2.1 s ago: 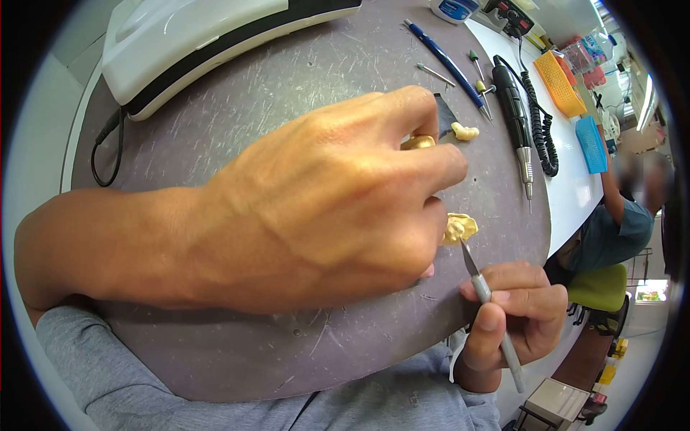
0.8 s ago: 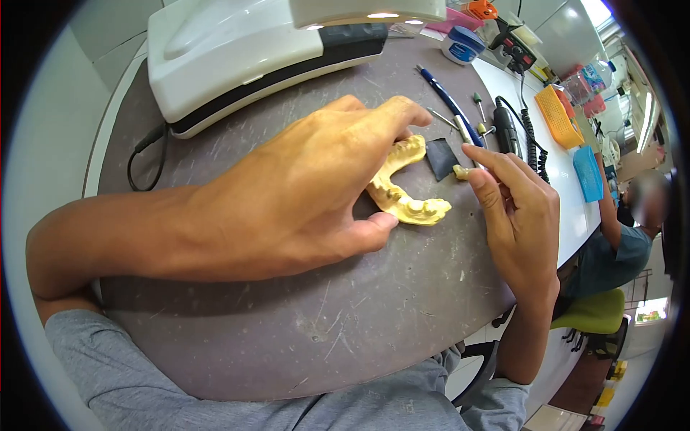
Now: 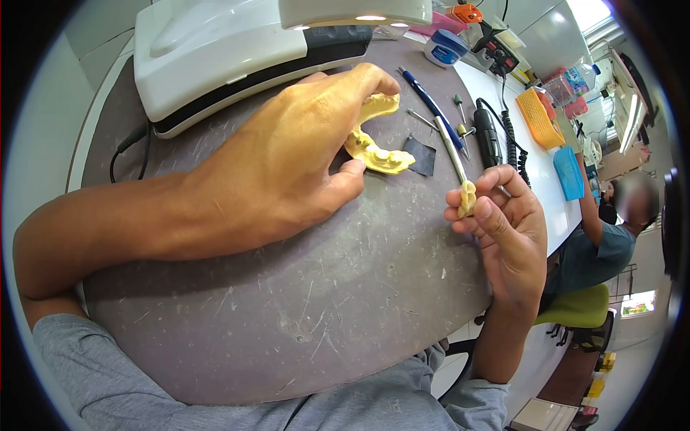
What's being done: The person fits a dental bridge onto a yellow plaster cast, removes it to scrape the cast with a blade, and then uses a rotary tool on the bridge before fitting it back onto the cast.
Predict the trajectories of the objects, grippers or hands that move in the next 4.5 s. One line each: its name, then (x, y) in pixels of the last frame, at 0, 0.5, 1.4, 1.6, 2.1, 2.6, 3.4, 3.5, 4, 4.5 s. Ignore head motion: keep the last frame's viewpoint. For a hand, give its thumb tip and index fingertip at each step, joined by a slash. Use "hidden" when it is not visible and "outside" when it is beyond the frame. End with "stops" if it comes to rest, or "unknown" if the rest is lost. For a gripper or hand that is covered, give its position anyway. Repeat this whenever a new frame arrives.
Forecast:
yellow plaster dental cast: (372, 145) (359, 134) stops
small ivory dental bridge: (467, 199) (463, 204) (439, 228) (440, 221) (441, 219) (443, 239) (448, 259) (450, 258) (451, 261) (453, 251)
left hand: (345, 156)/(390, 92) (355, 162)/(411, 91) (436, 237)/(438, 217) (431, 222)/(432, 210) (428, 221)/(429, 205) (426, 254)/(431, 236) (445, 252)/(454, 246) (448, 250)/(456, 243) (453, 252)/(440, 249) (448, 265)/(443, 247)
right hand: (481, 195)/(475, 183) (472, 206)/(473, 185) (458, 228)/(454, 203) (463, 218)/(451, 193) (448, 232)/(440, 205) (436, 246)/(437, 220) (450, 267)/(451, 244) (452, 265)/(452, 243) (457, 256)/(453, 241) (464, 243)/(450, 233)

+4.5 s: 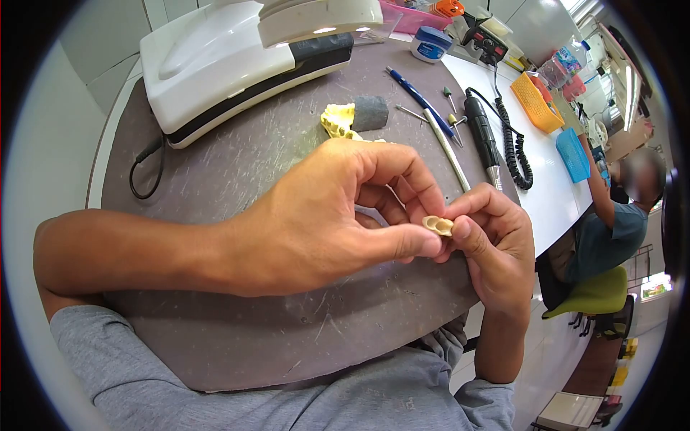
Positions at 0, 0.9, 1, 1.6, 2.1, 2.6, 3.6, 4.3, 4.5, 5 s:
small ivory dental bridge: (439, 225) (422, 217) (422, 218) (426, 210) (425, 229) (427, 235) hidden (417, 208) stops
black corded rotary tool: (482, 137) (482, 137) (482, 137) (482, 137) (482, 137) (482, 137) (482, 137) (483, 143) (483, 142) (510, 141)
left hand: (434, 239)/(431, 224) (412, 234)/(423, 210) (410, 236)/(422, 212) (423, 232)/(429, 212) (429, 252)/(426, 232) (431, 254)/(432, 232) (404, 303)/(414, 295) (430, 202)/(431, 193) (430, 201)/(429, 194) (430, 202)/(426, 195)
right hand: (453, 220)/(440, 213) outside outside (483, 404)/(421, 419) (493, 150)/(511, 176) (487, 150)/(500, 187) (499, 148)/(502, 178) (499, 148)/(502, 181) (494, 147)/(501, 182) (506, 148)/(504, 175)

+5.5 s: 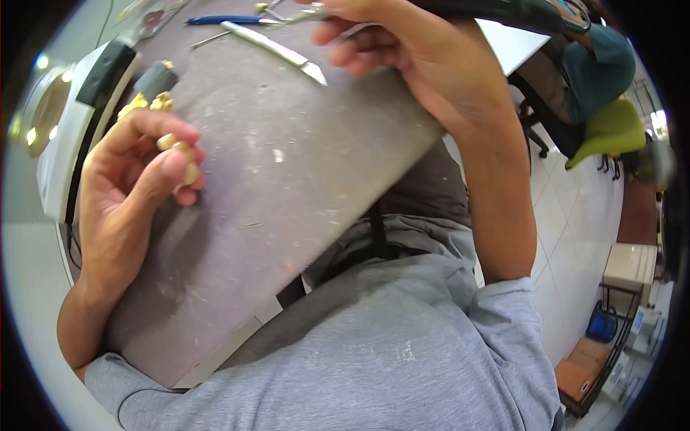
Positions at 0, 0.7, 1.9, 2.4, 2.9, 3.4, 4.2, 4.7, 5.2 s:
small ivory dental bridge: (180, 157) (196, 168) (201, 176) stops
black corded rotary tool: (469, 9) (456, 36) (274, 300) (257, 298) (216, 288) (216, 283) (210, 287) stops
left hand: (180, 151)/(190, 136) (199, 180)/(209, 146) (196, 199)/(219, 169) (194, 199)/(219, 177) (196, 200)/(219, 178) unknown
right hand: outside (321, 17)/(312, 10) (238, 230)/(244, 186) (239, 234)/(233, 194) (219, 255)/(240, 188) (222, 253)/(236, 190) (220, 259)/(230, 192) stops

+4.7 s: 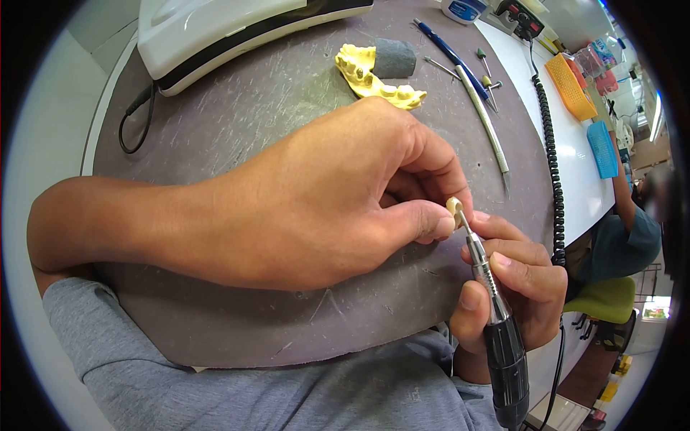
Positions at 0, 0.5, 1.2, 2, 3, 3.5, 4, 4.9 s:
small ivory dental bridge: (454, 209) (452, 210) (452, 205) (475, 230) (457, 233) stops
black corded rotary tool: (500, 326) (496, 326) (524, 329) (521, 320) (503, 352) (501, 350) stops
left hand: (440, 233)/(449, 218) (439, 231)/(448, 219) (448, 224)/(453, 215) (475, 228)/(467, 219) (446, 255)/(456, 232) (440, 250)/(451, 233) stops
right hand: (459, 299)/(499, 257) (451, 295)/(497, 254) (478, 295)/(527, 253) (466, 239)/(515, 235) (458, 298)/(510, 278) (453, 302)/(503, 281) (446, 300)/(497, 278) (461, 298)/(504, 276)

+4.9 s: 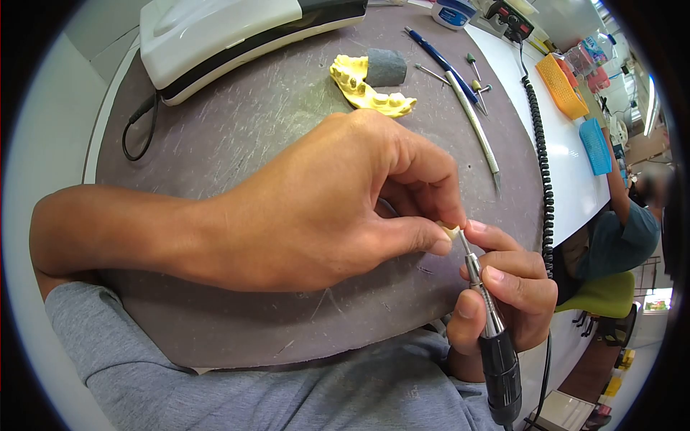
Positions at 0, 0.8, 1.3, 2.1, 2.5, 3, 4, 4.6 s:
small ivory dental bridge: (450, 232) (449, 231) (450, 231) (450, 232) (450, 233) (451, 232) hidden (461, 218)
black corded rotary tool: (495, 336) (492, 337) (488, 336) (492, 335) (490, 336) (490, 335) (493, 336) (514, 329)
right hand: (454, 292)/(494, 269) (442, 292)/(489, 271) (435, 292)/(484, 272) (446, 288)/(492, 270) (441, 287)/(488, 270) (437, 294)/(485, 274) (446, 290)/(490, 268) (465, 257)/(514, 240)

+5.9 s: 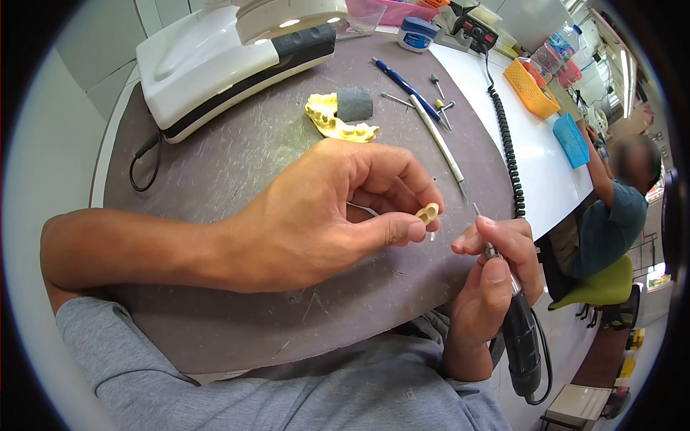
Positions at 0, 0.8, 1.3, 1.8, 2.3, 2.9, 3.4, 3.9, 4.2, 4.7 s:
small ivory dental bridge: (427, 213) (430, 229) (427, 230) (427, 231) (423, 227) (423, 227) (422, 226) (421, 224) (420, 224) (399, 207)
black corded rotary tool: (514, 312) (483, 302) (482, 301) (479, 300) (468, 327) (466, 327) (463, 326) (466, 323) (464, 325) (560, 221)
left hand: (425, 235)/(431, 213) (420, 257)/(442, 206) (415, 257)/(442, 215) (414, 240)/(441, 213) (423, 247)/(432, 218) (423, 247)/(432, 218) (425, 248)/(434, 221) (419, 245)/(430, 221) (419, 246)/(429, 220) (390, 226)/(410, 205)
right hand: (493, 265)/(480, 219) (432, 235)/(467, 212) (430, 238)/(467, 216) (428, 237)/(466, 215) (425, 289)/(473, 272) (414, 291)/(458, 274) (413, 289)/(453, 271) (416, 288)/(457, 271) (414, 286)/(455, 269) (540, 195)/(517, 214)

